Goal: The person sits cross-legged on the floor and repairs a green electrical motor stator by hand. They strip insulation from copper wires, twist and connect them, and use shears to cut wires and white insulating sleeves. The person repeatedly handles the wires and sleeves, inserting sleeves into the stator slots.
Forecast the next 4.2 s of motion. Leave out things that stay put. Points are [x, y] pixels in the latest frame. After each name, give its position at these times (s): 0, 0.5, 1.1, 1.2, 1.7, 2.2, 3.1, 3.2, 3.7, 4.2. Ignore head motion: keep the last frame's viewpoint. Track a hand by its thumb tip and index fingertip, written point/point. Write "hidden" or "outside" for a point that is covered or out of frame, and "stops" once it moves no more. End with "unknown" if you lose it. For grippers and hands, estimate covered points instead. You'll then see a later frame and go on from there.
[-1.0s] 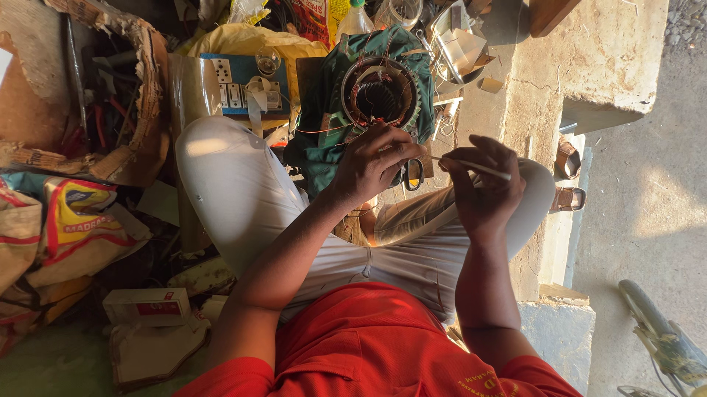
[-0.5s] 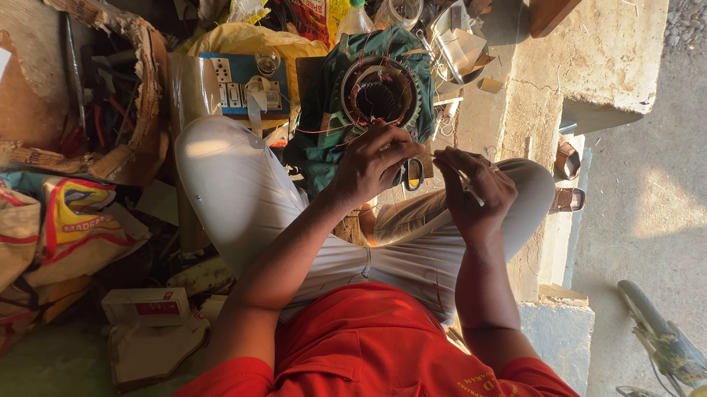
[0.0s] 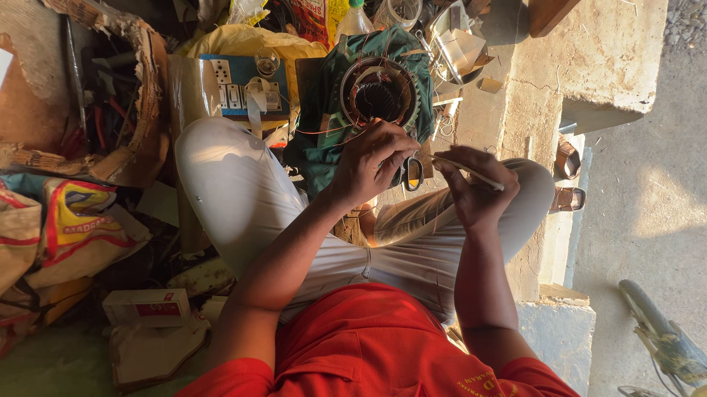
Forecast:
white insulating sleeve: [473, 174] [468, 168] [465, 163] [468, 161] [443, 153] [416, 141] [405, 127] [403, 127] [397, 120] [392, 122]
thin copper lead wire: [426, 156] [424, 154] [418, 151] [421, 143] [400, 134] [382, 123] [377, 122] [376, 122] [371, 124] [371, 136]
left hand: [411, 151]/[413, 145] [415, 159]/[420, 148] [411, 160]/[415, 139] [396, 151]/[409, 136] [388, 132]/[391, 122] [383, 127]/[386, 99] [386, 139]/[377, 86] [385, 140]/[379, 87] [379, 141]/[377, 93] [368, 146]/[366, 136]
right hand: [438, 161]/[452, 148] [432, 158]/[437, 155] [431, 152]/[436, 150] [433, 149]/[439, 145] [410, 144]/[414, 135] [397, 136]/[400, 125] [388, 125]/[389, 118] [385, 125]/[387, 121] [387, 128]/[386, 118] [388, 136]/[368, 115]

